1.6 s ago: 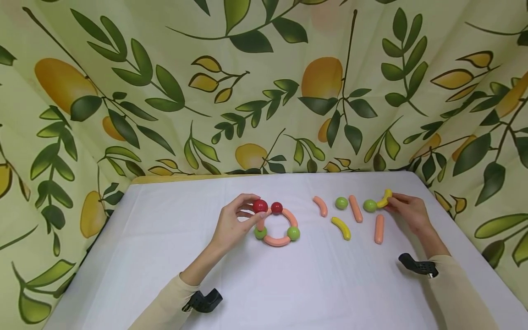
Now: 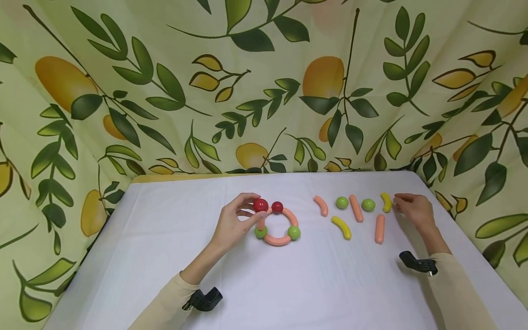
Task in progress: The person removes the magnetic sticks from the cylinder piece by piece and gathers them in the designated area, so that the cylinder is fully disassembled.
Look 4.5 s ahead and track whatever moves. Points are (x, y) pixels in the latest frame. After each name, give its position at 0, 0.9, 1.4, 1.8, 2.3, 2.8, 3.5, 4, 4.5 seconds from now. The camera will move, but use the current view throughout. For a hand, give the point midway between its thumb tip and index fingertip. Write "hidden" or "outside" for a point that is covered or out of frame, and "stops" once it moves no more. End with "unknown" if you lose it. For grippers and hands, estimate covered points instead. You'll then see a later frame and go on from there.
red magnetic ball: (260, 205) (261, 206) (261, 206) (261, 206) (261, 206) (262, 213) (273, 219) stops
pink straight magnetic stick: (260, 222) (260, 222) (260, 222) (260, 222) (260, 222) (262, 228) (271, 234) stops
green magnetic ball: (261, 233) (261, 233) (261, 233) (261, 233) (261, 233) (261, 239) (270, 246) stops
pink curved magnetic stick: (268, 212) (268, 212) (268, 212) (268, 212) (268, 212) (263, 220) (257, 230) (261, 236) (261, 236)
left hand: (265, 207) (261, 210) (265, 222) (267, 227) (265, 230) (265, 236) (269, 251) (267, 239) (274, 231)
right hand: (401, 198) (401, 201) (386, 200) (357, 207) (313, 219) (295, 231) (297, 223) (299, 217) (298, 212)

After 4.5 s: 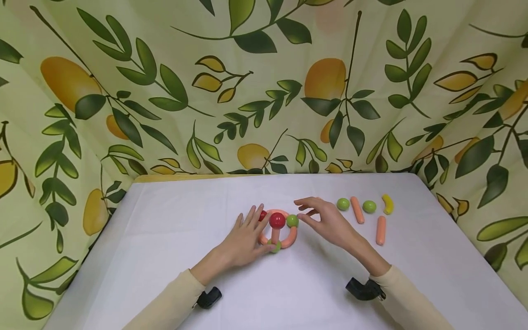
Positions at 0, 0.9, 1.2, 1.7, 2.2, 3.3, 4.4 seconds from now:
red magnetic ball: (277, 220) (277, 219) (278, 219) (277, 220) (279, 219) (319, 213) (394, 212)
left hand: (275, 232) (280, 234) (282, 233) (283, 239) stops
right hand: (299, 213) (275, 224) (275, 224) (276, 224) (278, 223) (320, 213) (397, 210)

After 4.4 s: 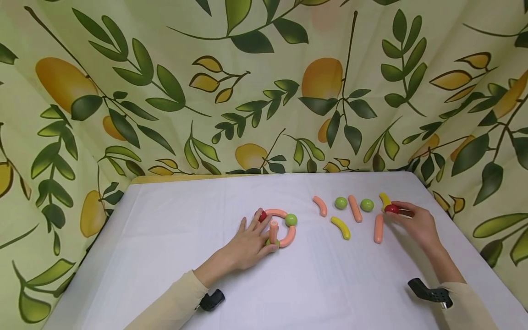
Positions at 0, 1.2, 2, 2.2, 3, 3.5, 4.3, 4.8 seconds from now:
right hand: (394, 209) (395, 214) (357, 207) (346, 209) (307, 214) (292, 221) (274, 228) (274, 228)

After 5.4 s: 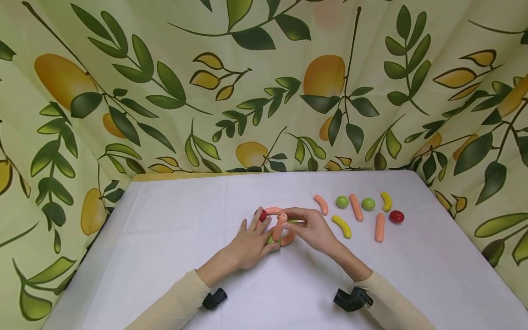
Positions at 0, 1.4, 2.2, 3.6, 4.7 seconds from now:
pink straight magnetic stick: (279, 227) (343, 220) (392, 232) (401, 249) (400, 246)
right hand: (282, 220) (352, 207) (406, 219) (397, 224) (300, 227)

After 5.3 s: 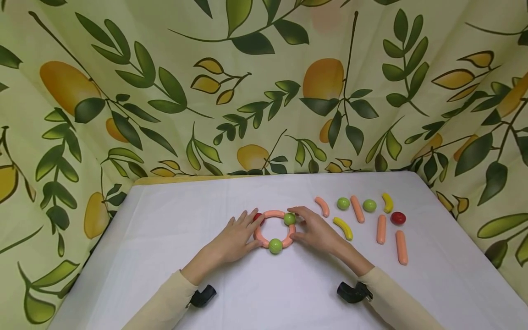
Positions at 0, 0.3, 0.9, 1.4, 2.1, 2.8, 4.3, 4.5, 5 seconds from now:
green magnetic ball: (276, 246) (279, 245) (287, 241) (288, 241) (288, 241) (288, 241) (358, 245) (362, 246) (364, 248)
pink curved magnetic stick: (260, 237) (261, 242) (270, 250) (275, 249) stops
left hand: (266, 230) (261, 237) (263, 259) (279, 264) unknown
right hand: (291, 225) (291, 220) (287, 217) (292, 239) (287, 248) (288, 245) (360, 249) (363, 250) (365, 251)

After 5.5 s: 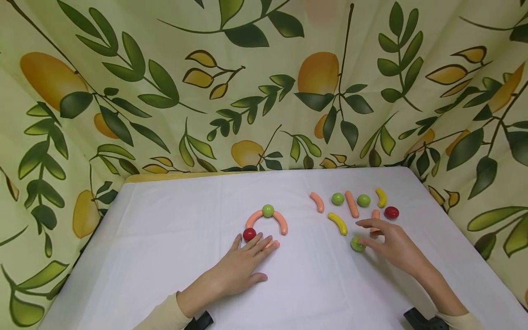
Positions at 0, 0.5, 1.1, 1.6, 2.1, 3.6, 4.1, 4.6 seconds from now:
pink curved magnetic stick: (271, 246) (271, 246) (271, 246) (265, 246) (265, 247) (313, 230) (310, 229) hidden
right hand: (362, 236) (337, 236) (292, 244) (274, 248) (272, 252) (320, 237) (312, 231) (296, 236)

